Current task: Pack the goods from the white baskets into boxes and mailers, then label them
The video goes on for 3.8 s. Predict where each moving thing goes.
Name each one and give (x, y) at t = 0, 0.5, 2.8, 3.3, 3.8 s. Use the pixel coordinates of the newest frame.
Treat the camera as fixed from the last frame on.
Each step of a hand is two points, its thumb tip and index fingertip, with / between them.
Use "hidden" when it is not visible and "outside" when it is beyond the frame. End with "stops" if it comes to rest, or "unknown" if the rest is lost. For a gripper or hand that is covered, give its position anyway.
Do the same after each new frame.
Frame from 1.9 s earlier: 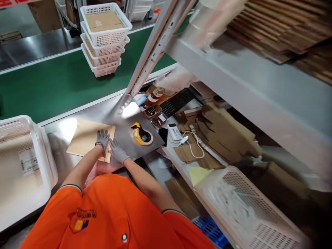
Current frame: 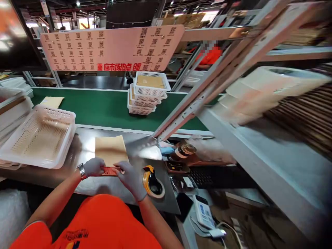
white shipping label: (109, 171) (121, 159) (133, 178) (114, 167) (113, 163)
left hand: (101, 171)/(101, 173) (125, 167)/(124, 167) (134, 178)/(139, 178) (102, 172)/(104, 175) (105, 177)/(104, 179)
right hand: (113, 168)/(113, 168) (128, 166)/(120, 166) (147, 186)/(149, 185) unknown

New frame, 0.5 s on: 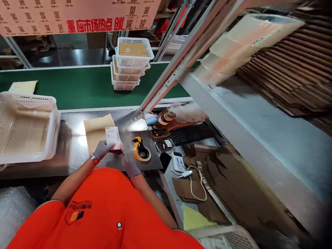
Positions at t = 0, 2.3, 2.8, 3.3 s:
white shipping label: (113, 137) (125, 151) (107, 145) (106, 142)
left hand: (118, 144)/(116, 144) (127, 151)/(130, 150) (97, 153)/(99, 155) (100, 157)/(100, 158)
right hand: (120, 142)/(112, 144) (138, 155)/(140, 153) unknown

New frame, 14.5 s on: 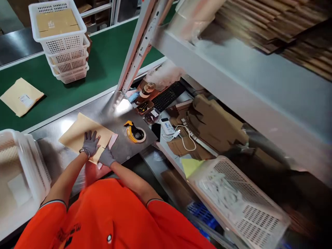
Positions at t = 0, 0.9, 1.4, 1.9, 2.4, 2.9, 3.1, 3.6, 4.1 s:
tan padded mailer: (87, 138) (86, 139) (86, 139) (82, 137) (86, 139) (87, 138) (86, 140) (89, 140) (95, 138)
left hand: (99, 146)/(99, 138) (99, 148)/(101, 142) (98, 150)/(98, 141) (98, 148)/(98, 141) (100, 151)/(102, 143) (102, 159)/(104, 150) (104, 167)/(102, 157) (93, 172)/(93, 167) (30, 188)/(17, 191)

